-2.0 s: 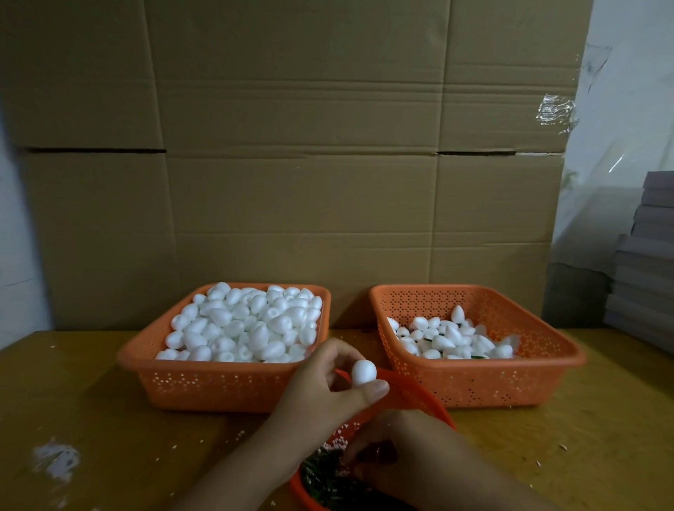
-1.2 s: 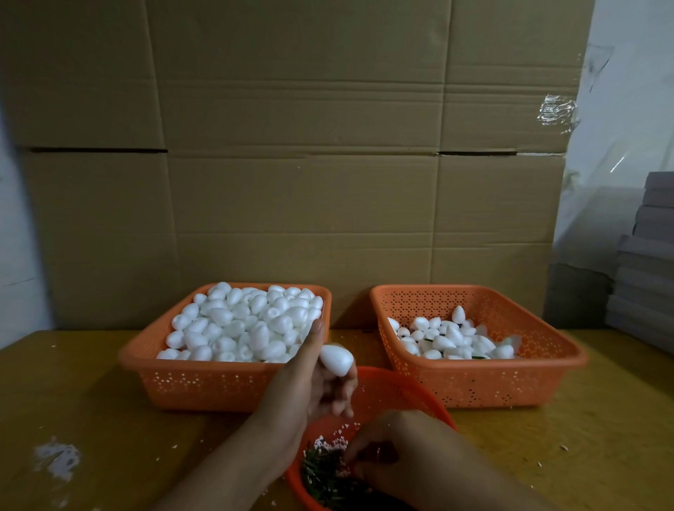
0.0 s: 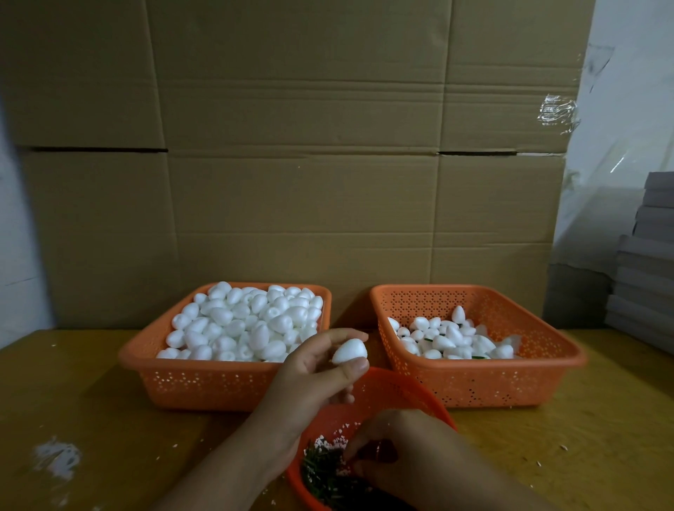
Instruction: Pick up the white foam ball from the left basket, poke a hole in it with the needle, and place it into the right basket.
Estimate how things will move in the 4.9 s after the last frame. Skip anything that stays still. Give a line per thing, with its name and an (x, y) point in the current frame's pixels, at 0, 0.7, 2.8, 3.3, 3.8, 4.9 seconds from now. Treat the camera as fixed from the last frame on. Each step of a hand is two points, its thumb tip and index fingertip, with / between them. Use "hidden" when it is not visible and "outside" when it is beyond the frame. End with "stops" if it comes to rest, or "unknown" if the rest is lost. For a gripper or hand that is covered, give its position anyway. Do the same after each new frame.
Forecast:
white foam ball: (350, 352) (345, 357) (405, 412) (372, 354) (361, 358) (357, 344)
left hand: (375, 365)/(369, 341) (364, 370)/(371, 341) (412, 413)/(414, 399) (387, 358)/(396, 350) (385, 359)/(381, 362) (381, 360)/(379, 340)
right hand: (347, 462)/(325, 441) (348, 463)/(328, 450) (427, 427)/(412, 414) (380, 428)/(348, 438) (341, 468)/(319, 462) (339, 465)/(312, 462)

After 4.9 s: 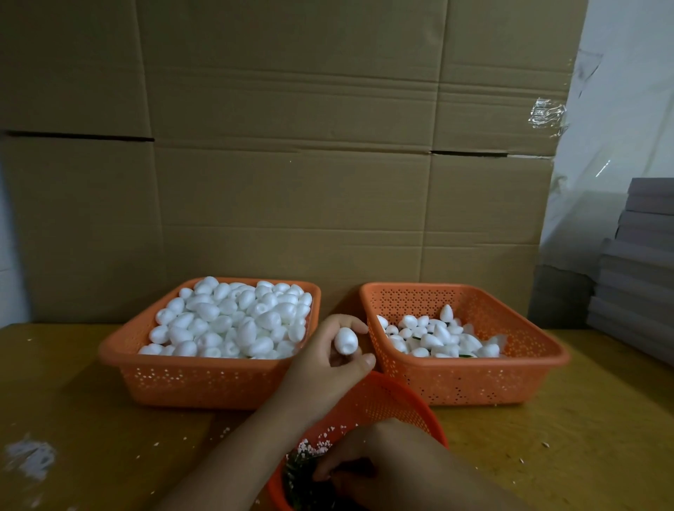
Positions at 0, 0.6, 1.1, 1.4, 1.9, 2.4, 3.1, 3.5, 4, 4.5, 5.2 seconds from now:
white foam ball: (345, 341) (354, 344) (361, 337) (364, 341) (365, 347) (375, 358) (373, 355) (368, 354) (379, 352) (374, 350) (321, 431)
green needle-like stem: hidden hidden hidden (392, 335) (386, 346) (389, 358) (389, 358) (388, 358) (400, 354) (395, 351) hidden
left hand: (370, 357)/(368, 338) (374, 346)/(367, 353) (382, 347)/(377, 340) (377, 352)/(377, 347) (375, 354)/(372, 347) (383, 362)/(379, 358) (381, 363)/(377, 357) (385, 366)/(375, 329) (395, 381)/(383, 340) (390, 371)/(377, 345) (384, 369)/(381, 351)
right hand: (325, 463)/(298, 460) (340, 441)/(331, 431) (407, 337)/(385, 332) (402, 340)/(401, 324) (398, 346)/(399, 343) (388, 357)/(392, 356) (390, 356)/(389, 357) (389, 354)/(389, 368) (404, 341)/(403, 376) (399, 349)/(392, 353) (393, 357)/(390, 365)

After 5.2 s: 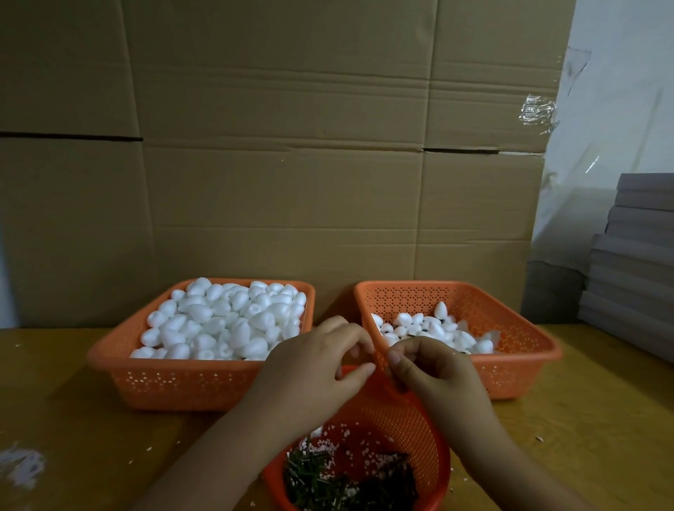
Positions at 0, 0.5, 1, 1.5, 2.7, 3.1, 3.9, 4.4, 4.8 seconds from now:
white foam ball: (316, 432) (331, 376) (347, 320) (361, 328) (369, 333) (369, 335) (376, 321) (384, 336) (378, 335)
green needle-like stem: hidden hidden (351, 343) (383, 335) (390, 342) (390, 339) hidden hidden (365, 332)
left hand: (378, 368)/(375, 350) (341, 428)/(334, 415) (350, 318)/(360, 301) (364, 323)/(361, 310) (382, 351)/(386, 318) (379, 350)/(385, 328) (386, 340)/(386, 319) (393, 349)/(405, 311) (392, 353)/(392, 331)
right hand: (388, 356)/(384, 364) (376, 368)/(374, 376) (377, 357)/(381, 354) (382, 350)/(384, 342) (398, 340)/(395, 374) (400, 337)/(390, 361) (383, 343)/(370, 351) (391, 325)/(359, 346) (396, 334)/(379, 334)

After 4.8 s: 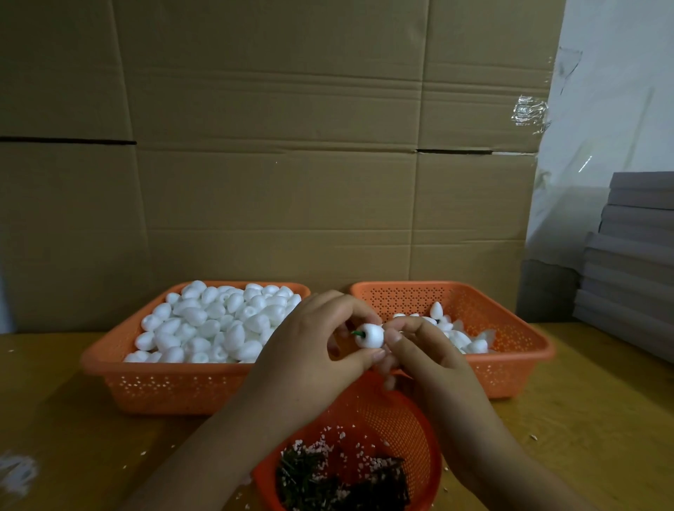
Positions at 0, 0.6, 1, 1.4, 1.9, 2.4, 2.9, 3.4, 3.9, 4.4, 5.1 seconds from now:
white foam ball: (370, 336) (372, 337) (385, 336) (373, 343) (376, 347) (440, 334) (413, 338) stops
green needle-like stem: (358, 333) (359, 337) (359, 340) (360, 343) (375, 345) hidden hidden hidden hidden hidden hidden
white foam ball: hidden hidden hidden hidden hidden hidden hidden hidden (230, 337) (337, 317) (353, 368)
left hand: (385, 354)/(384, 332) (391, 355)/(392, 306) (397, 361)/(397, 311) (385, 355)/(396, 330) (384, 361)/(383, 340) (290, 326)/(289, 317) (246, 333)/(255, 319) (232, 332)/(249, 318) (240, 329)/(248, 320) (349, 324)/(353, 306) (371, 381)/(367, 351)
right hand: (388, 335)/(372, 335) (383, 325)/(348, 331) (368, 356)/(352, 341) (384, 333)/(358, 334) (377, 335)/(355, 336) (439, 350)/(432, 317) (323, 474)/(301, 437) (325, 485)/(307, 452) (333, 477)/(311, 453) (330, 475)/(315, 453) (327, 478)/(317, 464)

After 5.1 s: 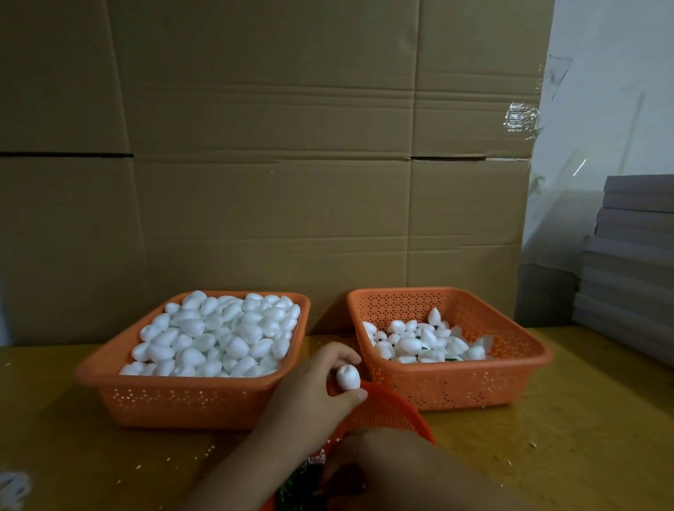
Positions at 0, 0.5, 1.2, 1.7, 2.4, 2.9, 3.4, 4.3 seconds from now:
white foam ball: (349, 377) (351, 374) (333, 354) (332, 357) (344, 362) (349, 361) (350, 359) (334, 344)
left hand: (367, 390)/(362, 359) (353, 354)/(341, 386) (352, 360)/(351, 352) (329, 374)/(367, 342) (365, 366)/(363, 349) (377, 372)/(357, 354) (371, 368)/(368, 347) (355, 353)/(340, 338)

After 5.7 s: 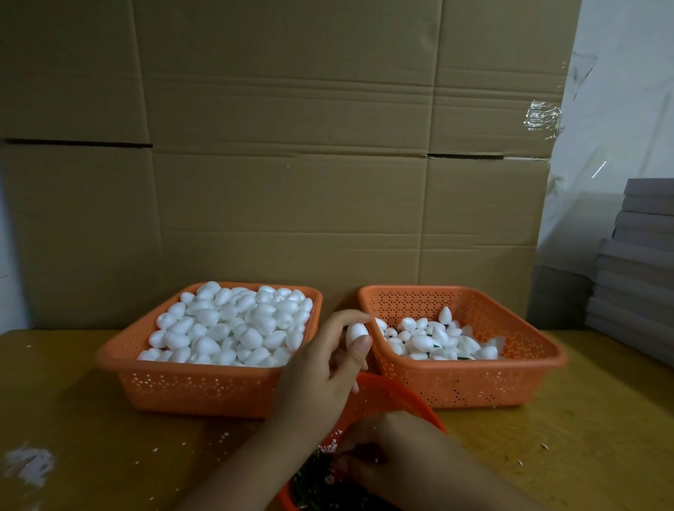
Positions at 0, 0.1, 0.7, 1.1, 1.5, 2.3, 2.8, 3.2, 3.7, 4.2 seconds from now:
white foam ball: (357, 335) (357, 338) (355, 350) (340, 352) (355, 362) (368, 367) (374, 361) (387, 340) (386, 352) (377, 349)
green needle-like stem: hidden hidden hidden hidden (364, 368) (376, 364) (382, 357) (401, 341) (408, 352) (380, 334)
left hand: (368, 339)/(376, 322) (379, 348)/(368, 329) (351, 325)/(349, 352) (342, 316)/(355, 370) (360, 334)/(363, 361) (377, 340)/(371, 367) (379, 333)/(373, 358) (375, 333)/(385, 329) (398, 371)/(399, 340) (386, 358)/(381, 341)
right hand: (334, 457)/(320, 442) (335, 457)/(319, 443) (332, 460)/(318, 446) (333, 459)/(317, 441) (373, 378)/(364, 376) (380, 369)/(371, 353) (386, 360)/(384, 363) (404, 343)/(395, 352) (409, 340)/(403, 376) (403, 341)/(386, 344)

